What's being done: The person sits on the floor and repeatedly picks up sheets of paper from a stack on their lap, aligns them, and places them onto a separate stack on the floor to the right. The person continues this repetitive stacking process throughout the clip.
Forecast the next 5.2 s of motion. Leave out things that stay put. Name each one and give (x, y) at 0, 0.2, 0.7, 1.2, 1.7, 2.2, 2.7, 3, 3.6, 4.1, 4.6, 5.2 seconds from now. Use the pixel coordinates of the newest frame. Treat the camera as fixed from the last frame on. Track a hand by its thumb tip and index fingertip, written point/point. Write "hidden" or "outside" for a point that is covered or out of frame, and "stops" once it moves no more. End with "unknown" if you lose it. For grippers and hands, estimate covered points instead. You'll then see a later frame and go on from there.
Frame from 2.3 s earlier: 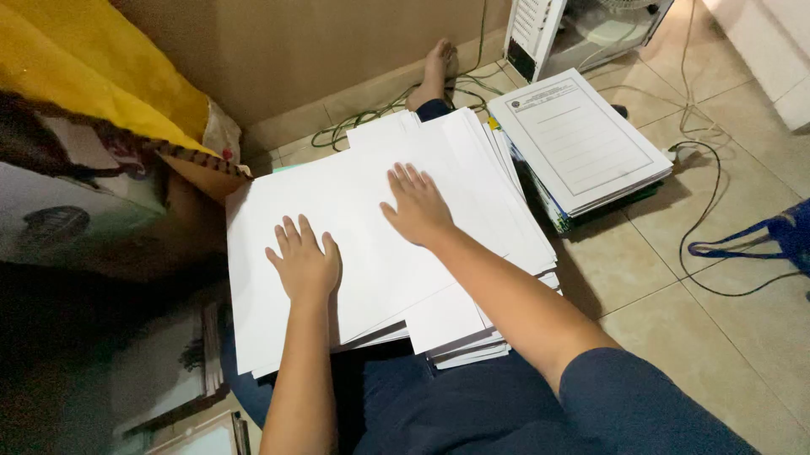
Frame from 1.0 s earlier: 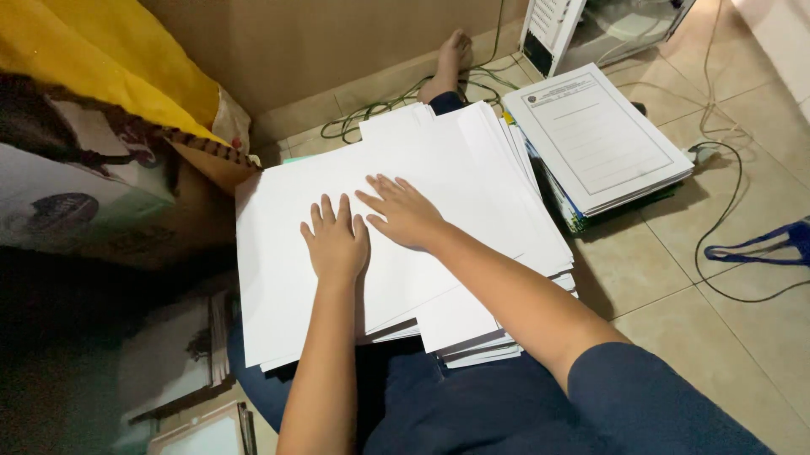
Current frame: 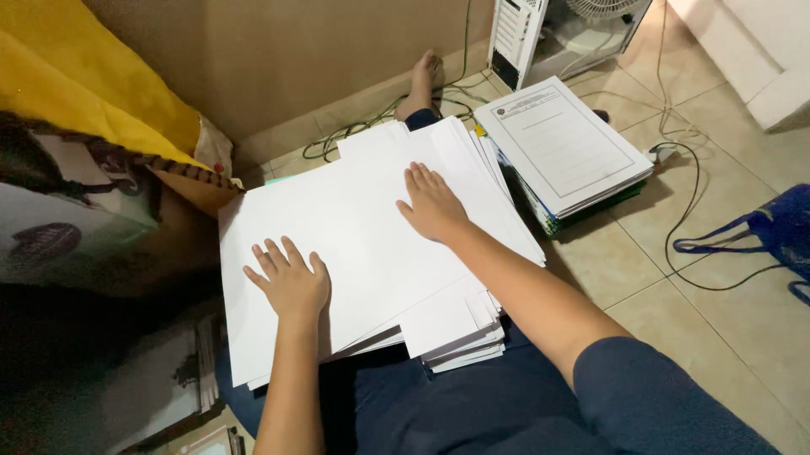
left hand: (313, 257)/(280, 239) (355, 238)/(335, 215) (332, 246)/(304, 225) (318, 252)/(288, 232) (335, 247)/(308, 227) (343, 323)/(309, 293) (350, 236)/(326, 215) (314, 254)/(285, 236) (317, 256)/(287, 236) (305, 257)/(278, 237) (332, 247)/(316, 224) (337, 322)/(320, 293)
right hand: (398, 202)/(406, 169) (357, 238)/(347, 211) (389, 208)/(391, 179) (403, 196)/(415, 166) (377, 209)/(381, 180) (467, 259)/(469, 220) (364, 225)/(369, 191) (405, 200)/(419, 168) (327, 256)/(319, 223) (406, 196)/(412, 166) (346, 233)/(341, 202) (458, 273)/(466, 238)

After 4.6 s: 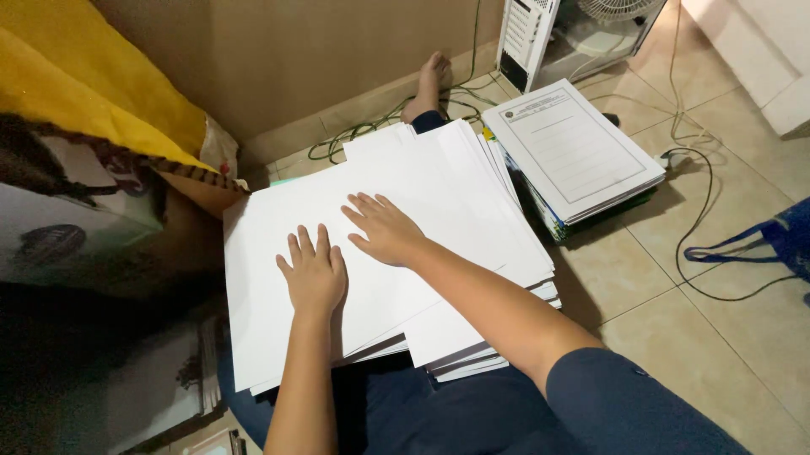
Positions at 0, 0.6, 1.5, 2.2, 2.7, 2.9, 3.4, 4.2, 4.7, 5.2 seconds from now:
printed form sheets with border and seal: (358, 262) (351, 262) (347, 266) (415, 201) (387, 201) (466, 169) (582, 136) (570, 147) (567, 149) (561, 147)
left hand: (335, 250)/(320, 227) (340, 327)/(323, 297) (230, 253)/(251, 255) (352, 274)/(359, 265) (360, 261)/(375, 273) (399, 269)/(412, 265) (393, 274)/(404, 270) (391, 271)/(402, 267) (391, 274)/(403, 269) (439, 310)/(439, 276)
right hand: (350, 237)/(346, 205) (464, 279)/(472, 243) (456, 257)/(458, 224) (519, 226)/(464, 210) (483, 259)/(477, 234) (544, 225)/(540, 202) (596, 188)/(605, 177) (580, 202)/(583, 187) (582, 205)/(583, 191) (530, 229)/(530, 215)

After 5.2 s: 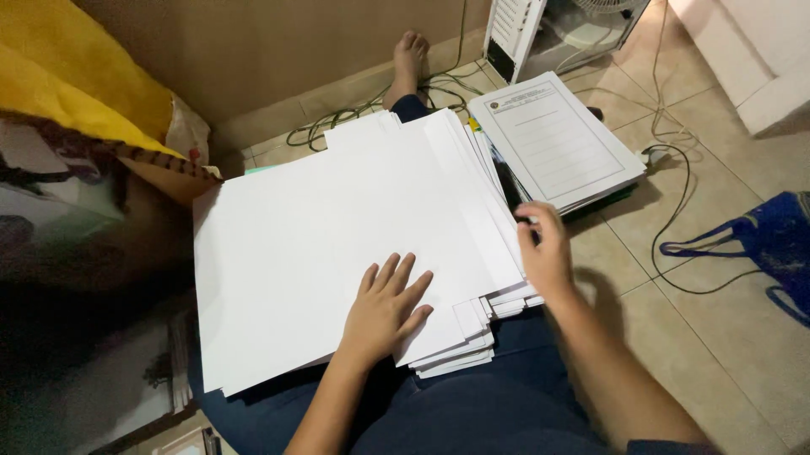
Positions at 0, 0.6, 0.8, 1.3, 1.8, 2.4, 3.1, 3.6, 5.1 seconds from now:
large blank white paper sheet: (344, 257) (350, 256) (350, 256) (350, 253) (358, 255) (361, 253) (359, 254) (360, 253) (359, 246)
left hand: (429, 307)/(429, 272) (433, 347)/(419, 279) (423, 378)/(427, 308) (382, 338)/(388, 328) (400, 307)/(392, 279) (394, 299)/(382, 260) (389, 302)/(370, 261) (387, 302)/(369, 261) (428, 311)/(419, 275)
right hand: (521, 224)/(521, 211) (442, 313)/(434, 286) (442, 326)/(429, 286) (447, 341)/(433, 315) (426, 278)/(423, 271) (400, 291)/(393, 249) (392, 289)/(381, 249) (386, 293)/(374, 251) (471, 266)/(468, 234)

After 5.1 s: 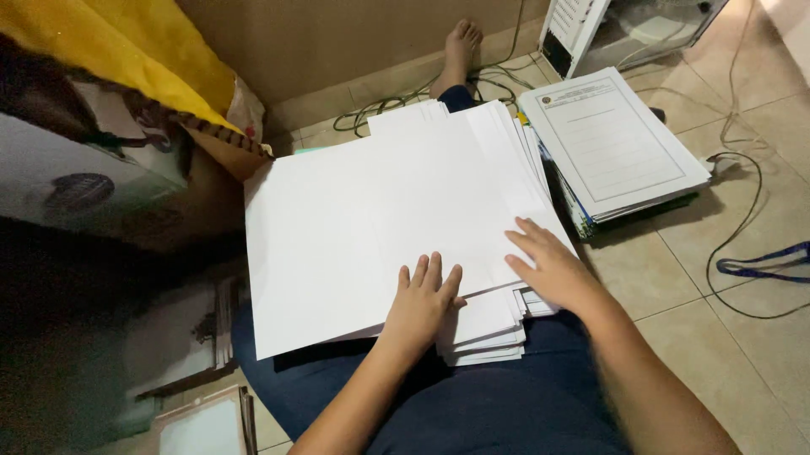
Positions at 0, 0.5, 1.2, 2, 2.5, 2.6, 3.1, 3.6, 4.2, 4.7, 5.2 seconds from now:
large blank white paper sheet: (399, 230) (354, 230) (334, 233) (330, 234) (335, 232) (334, 234) (333, 229) (331, 231) (331, 227) (330, 226) (405, 246)
left hand: (461, 300)/(455, 265) (435, 302)/(443, 268) (439, 300)/(446, 265) (444, 316)/(457, 280) (446, 315)/(446, 264) (448, 314)/(440, 261) (445, 318)/(438, 261) (443, 315)/(440, 261) (441, 315)/(436, 261) (436, 312)/(438, 262) (408, 352)/(446, 318)
right hand: (509, 260)/(508, 228) (493, 281)/(487, 228) (443, 231)/(449, 194) (436, 218)/(446, 183) (431, 172)/(443, 139) (435, 196)/(446, 162) (434, 185)/(443, 151) (441, 244)/(451, 205) (430, 194)/(441, 160) (433, 174)/(446, 141) (536, 152)/(522, 133)

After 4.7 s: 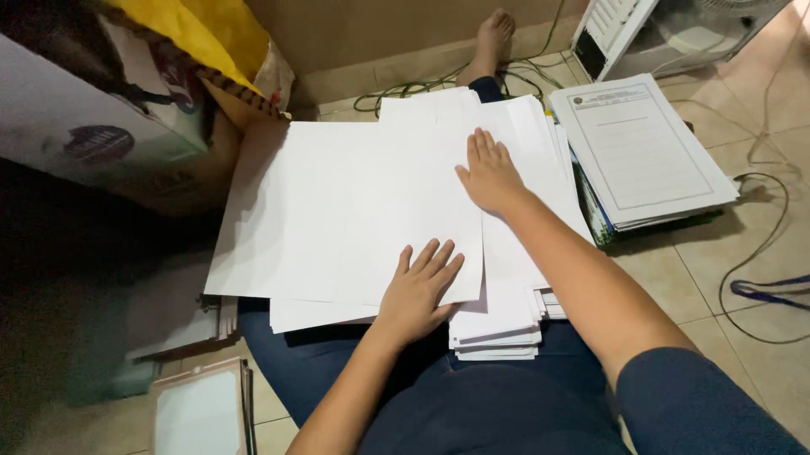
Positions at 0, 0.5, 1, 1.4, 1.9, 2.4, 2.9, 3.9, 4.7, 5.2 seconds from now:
large blank white paper sheet: (351, 209) (433, 237) (433, 223) (421, 222) (413, 216) (415, 222) (414, 225) (408, 226) stops
left hand: (452, 307)/(460, 256) (434, 345)/(481, 314) (323, 199)/(323, 196) (389, 219)/(362, 186) (381, 204)/(358, 177) (406, 201)/(396, 173) (398, 203)/(383, 175) (376, 213)/(353, 186) (364, 240)/(345, 210) (409, 197)/(398, 171)
right hand: (459, 166)/(475, 133) (576, 153)/(560, 132) (528, 191)/(535, 184) (477, 218)/(496, 186) (451, 175)/(467, 143) (415, 197)/(415, 166) (425, 197)/(440, 159) (460, 175)/(485, 142) (482, 190)/(502, 155) (419, 193)/(419, 159)

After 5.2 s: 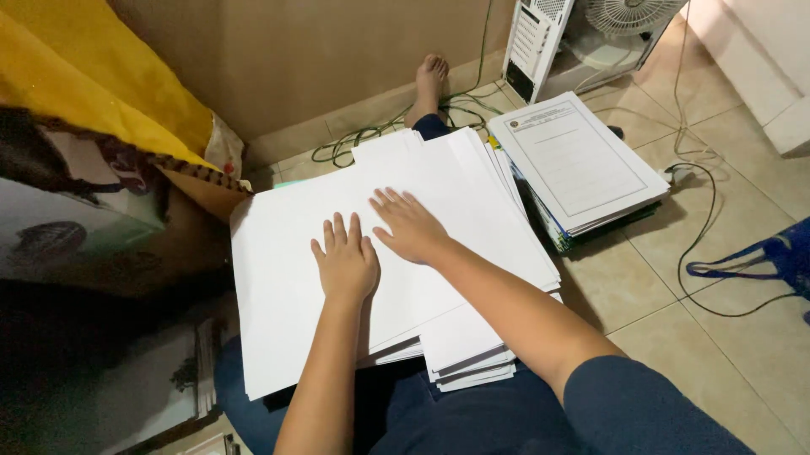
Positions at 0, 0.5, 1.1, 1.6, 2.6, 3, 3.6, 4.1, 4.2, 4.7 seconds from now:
large blank white paper sheet: (368, 267) (367, 266) (369, 265) (367, 263) (381, 261) (381, 255) stops
left hand: (367, 239)/(352, 215) (356, 258)/(342, 232) (332, 285)/(304, 262) (357, 239)/(345, 215) (347, 259)/(331, 231) (365, 264)/(350, 237) (341, 255)/(309, 236) (326, 284)/(295, 264) (331, 312)/(297, 289) (367, 241)/(342, 216)
right hand: (374, 233)/(370, 202) (388, 239)/(390, 201) (414, 238)/(430, 199) (362, 233)/(360, 199) (415, 211)/(428, 177) (375, 264)/(368, 228) (412, 223)/(412, 189) (436, 222)/(443, 189) (458, 249)/(464, 212) (374, 229)/(380, 193)

